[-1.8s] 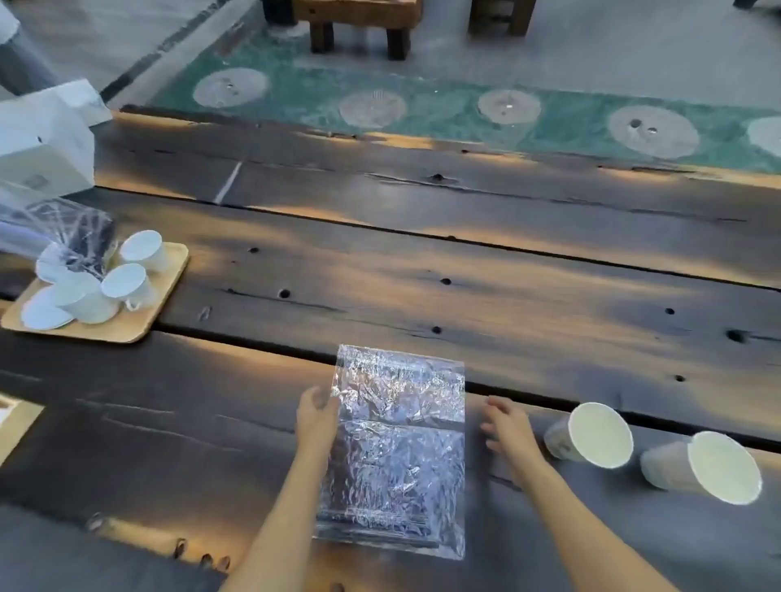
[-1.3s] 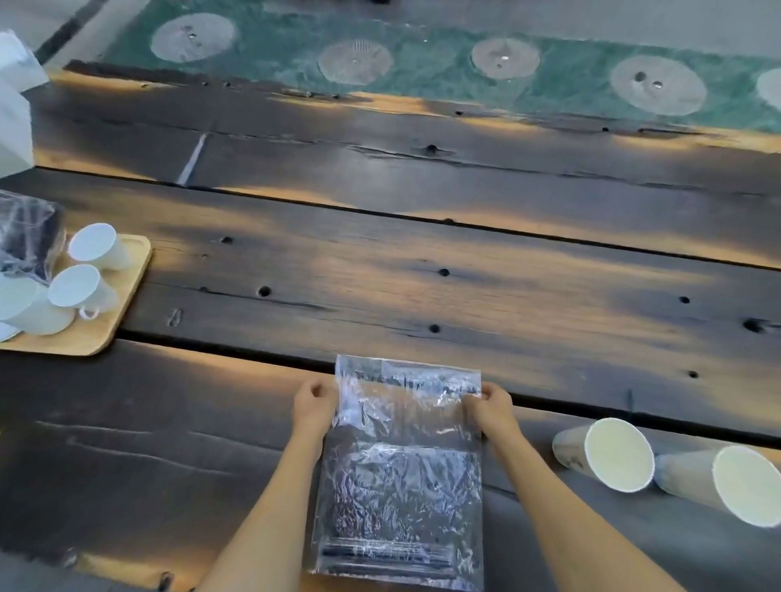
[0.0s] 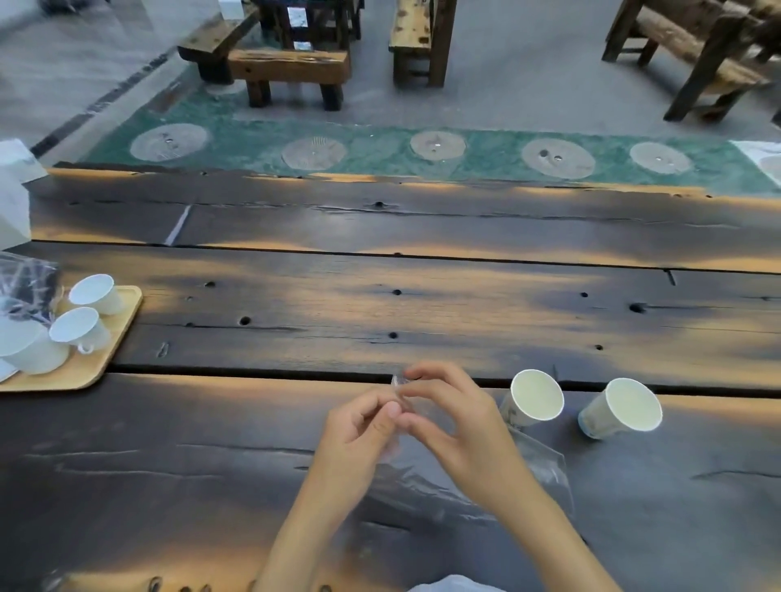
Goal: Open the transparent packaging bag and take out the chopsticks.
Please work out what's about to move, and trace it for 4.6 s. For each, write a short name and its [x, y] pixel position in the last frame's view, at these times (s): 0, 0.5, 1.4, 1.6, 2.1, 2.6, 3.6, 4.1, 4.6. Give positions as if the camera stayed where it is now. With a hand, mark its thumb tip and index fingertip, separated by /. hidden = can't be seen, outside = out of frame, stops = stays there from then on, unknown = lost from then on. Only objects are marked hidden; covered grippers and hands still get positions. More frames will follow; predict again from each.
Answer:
transparent plastic bag: [454, 461] [445, 497] [424, 445] [442, 439] [455, 443] [456, 454] [495, 347] [479, 380] [457, 406]
bunch of black chopsticks: hidden hidden [393, 503] hidden hidden hidden [411, 404] [355, 407] [333, 410]
bunch of gray wrapped chopsticks: hidden hidden [396, 501] hidden hidden hidden [413, 404] [362, 407] [340, 410]
left hand: [401, 398]/[414, 421] [411, 414]/[417, 435] [402, 401]/[392, 416] [405, 418]/[406, 407] [371, 394]/[371, 391] [409, 392]/[406, 406] [414, 429]/[408, 446] [390, 455]/[383, 417] [360, 437]/[363, 419]
right hand: [400, 409]/[399, 393] [425, 400]/[420, 418] [517, 418]/[499, 412] [499, 437]/[501, 439] [508, 420]/[507, 432] [494, 427]/[499, 452] [522, 384]/[524, 382] [601, 416]/[587, 389] [588, 374]/[577, 338]

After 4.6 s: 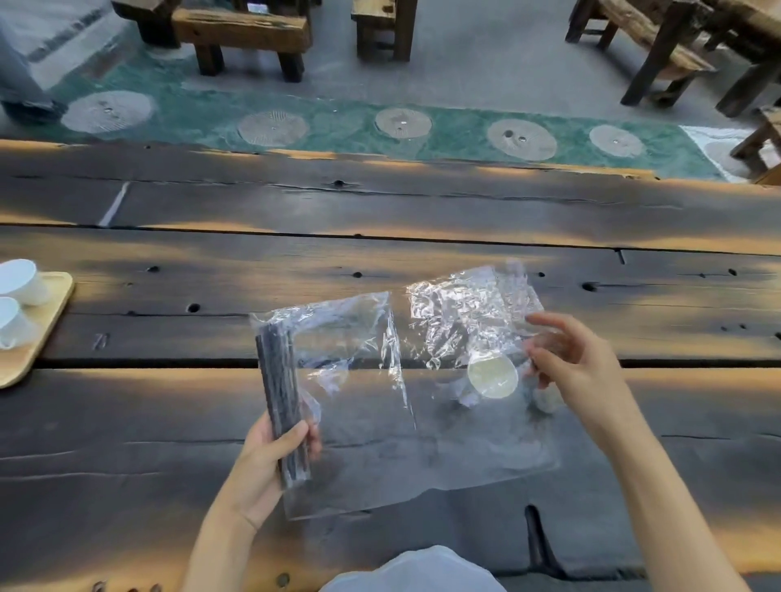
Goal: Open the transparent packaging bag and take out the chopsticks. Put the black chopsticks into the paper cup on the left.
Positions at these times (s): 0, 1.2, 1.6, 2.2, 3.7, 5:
transparent plastic bag: [409, 391] [421, 397] [459, 444] [465, 483] [261, 378] [270, 397]
bunch of black chopsticks: [282, 400] [296, 395] [336, 407] [387, 428] [438, 386] [402, 445]
bunch of gray wrapped chopsticks: [289, 400] [304, 395] [343, 407] [392, 428] [440, 385] [397, 444]
left hand: [311, 427]/[314, 408] [320, 418]/[318, 410] [334, 396]/[355, 417] [381, 412]/[391, 425] [215, 476]/[211, 470] [388, 433]/[379, 438]
right hand: [537, 354]/[527, 318] [535, 369]/[543, 381] [506, 471]/[444, 412] [385, 418]/[387, 416] [438, 366]/[440, 369] [441, 435]/[434, 440]

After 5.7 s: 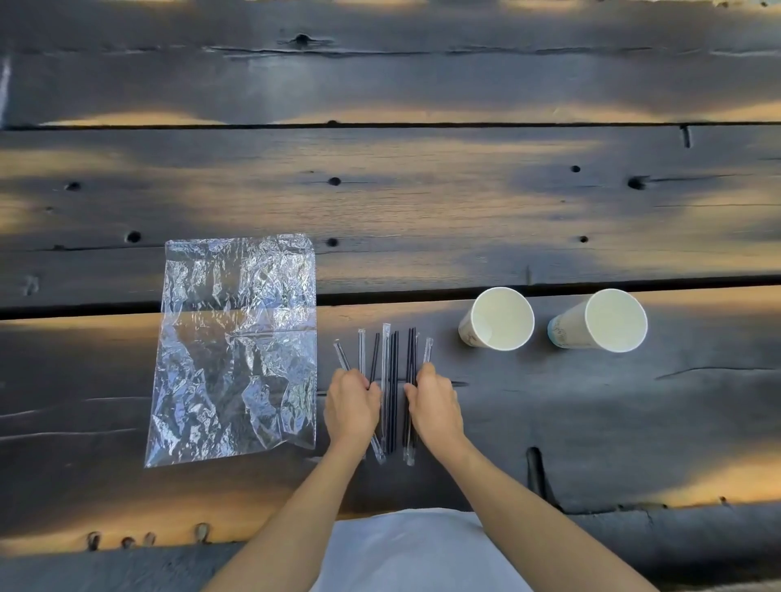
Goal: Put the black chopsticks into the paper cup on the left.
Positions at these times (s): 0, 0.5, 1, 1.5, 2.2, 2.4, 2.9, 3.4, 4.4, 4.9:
bunch of black chopsticks: [393, 391] [393, 387] [376, 393] [373, 403] [360, 401] [361, 401] [372, 399] [365, 372] [586, 317] [524, 326]
left hand: [372, 382]/[368, 391] [380, 364]/[390, 380] [358, 375]/[363, 380] [369, 378]/[381, 372] [359, 379]/[369, 379] [362, 375]/[370, 377] [376, 373]/[381, 374] [371, 358]/[383, 356] [368, 375]/[363, 364] [350, 392]/[340, 377]
right hand: [411, 382]/[420, 380] [378, 392]/[385, 402] [399, 385]/[405, 391] [375, 406]/[381, 413] [407, 390]/[412, 399] [414, 392]/[415, 399] [373, 392]/[379, 403] [396, 381]/[386, 391] [603, 307]/[601, 312] [580, 319]/[569, 318]

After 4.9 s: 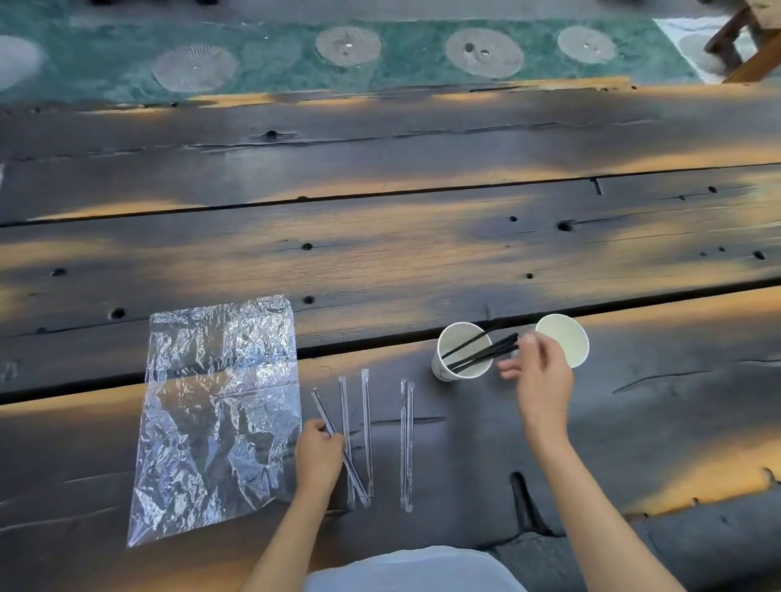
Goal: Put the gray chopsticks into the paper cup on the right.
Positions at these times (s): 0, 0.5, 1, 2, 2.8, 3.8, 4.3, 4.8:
bunch of gray wrapped chopsticks: [364, 442] [378, 442] [375, 450] [376, 452] [426, 424] [615, 331] [607, 337] [578, 328]
left hand: [335, 437]/[325, 424] [362, 434]/[364, 414] [379, 434]/[368, 429] [367, 440]/[381, 431] [413, 439]/[420, 458] [416, 449]/[404, 383] [416, 447]/[404, 382] [365, 415]/[354, 383]
right hand: [527, 340]/[518, 340] [393, 435]/[385, 443] [380, 431]/[380, 436] [381, 437]/[373, 436] [419, 419]/[416, 428] [616, 325]/[610, 327] [604, 334]/[599, 334] [636, 315]/[629, 300]

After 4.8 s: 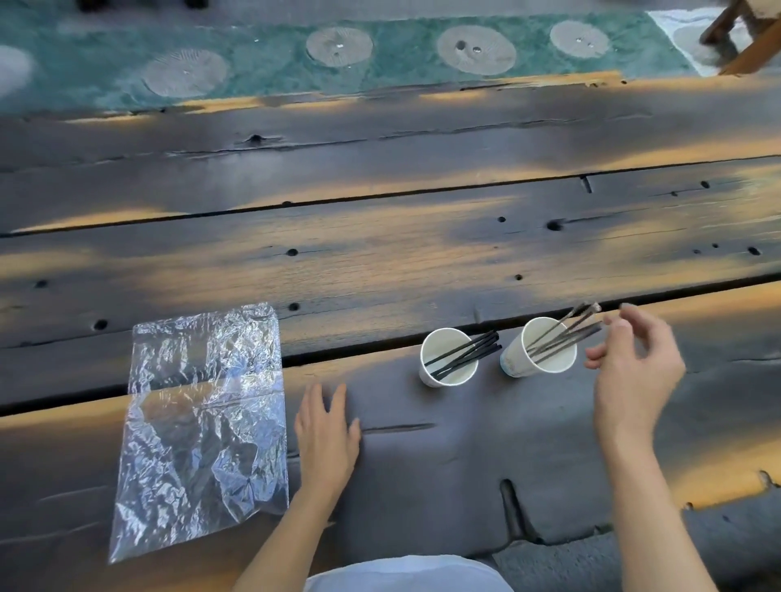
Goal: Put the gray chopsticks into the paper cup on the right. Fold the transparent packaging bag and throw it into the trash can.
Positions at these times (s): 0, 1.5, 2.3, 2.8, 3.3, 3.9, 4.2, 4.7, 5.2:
transparent plastic bag: [204, 425] [309, 429] [313, 427] [291, 460] [297, 471] [297, 467] [297, 468] [283, 455] [308, 461]
left hand: [351, 423]/[340, 390] [253, 521]/[247, 533] [224, 376]/[208, 361] [180, 440]/[188, 434] [201, 536]/[206, 517] [284, 523]/[298, 523] [237, 532]/[254, 542] [261, 527]/[272, 529] [288, 465]/[297, 465]
right hand: [619, 321]/[613, 305] [409, 461]/[423, 468] [365, 352]/[364, 343] [367, 381]/[359, 385] [381, 470]/[370, 463] [309, 515]/[301, 527] [380, 495]/[364, 505] [398, 458]/[389, 464] [392, 414]/[397, 400]

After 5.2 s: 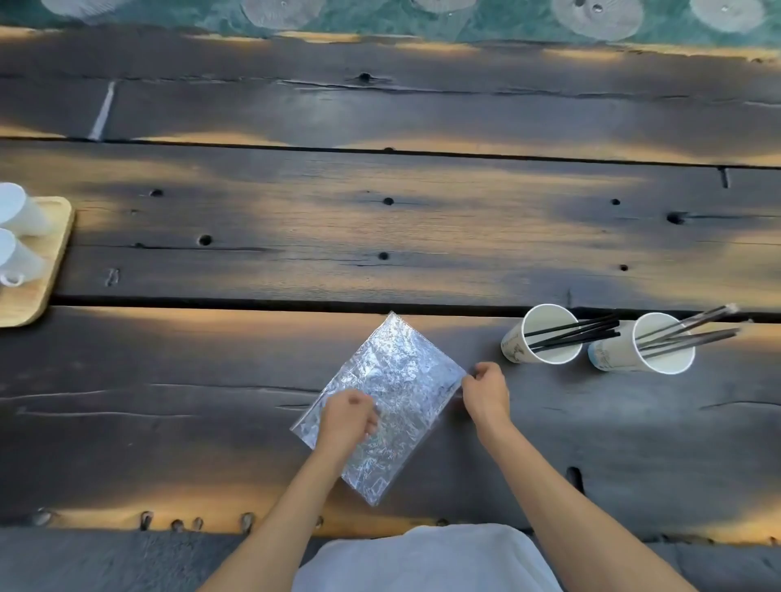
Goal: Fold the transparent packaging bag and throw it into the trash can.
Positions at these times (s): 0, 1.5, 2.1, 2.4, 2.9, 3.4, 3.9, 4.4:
transparent plastic bag: [381, 406] [393, 408] [392, 407] [391, 409] [392, 409] [396, 421] [323, 484] outside
left hand: [365, 405]/[374, 407] [336, 367]/[337, 375] [337, 375]/[335, 370] [339, 393]/[334, 384] [337, 398]/[339, 383] [345, 418]/[348, 419] [274, 535]/[280, 529] outside
right hand: [470, 380]/[475, 367] [440, 374]/[420, 377] [431, 438]/[413, 435] [411, 443]/[402, 433] [446, 399]/[439, 384] [456, 406]/[454, 407] [365, 450]/[370, 458] outside

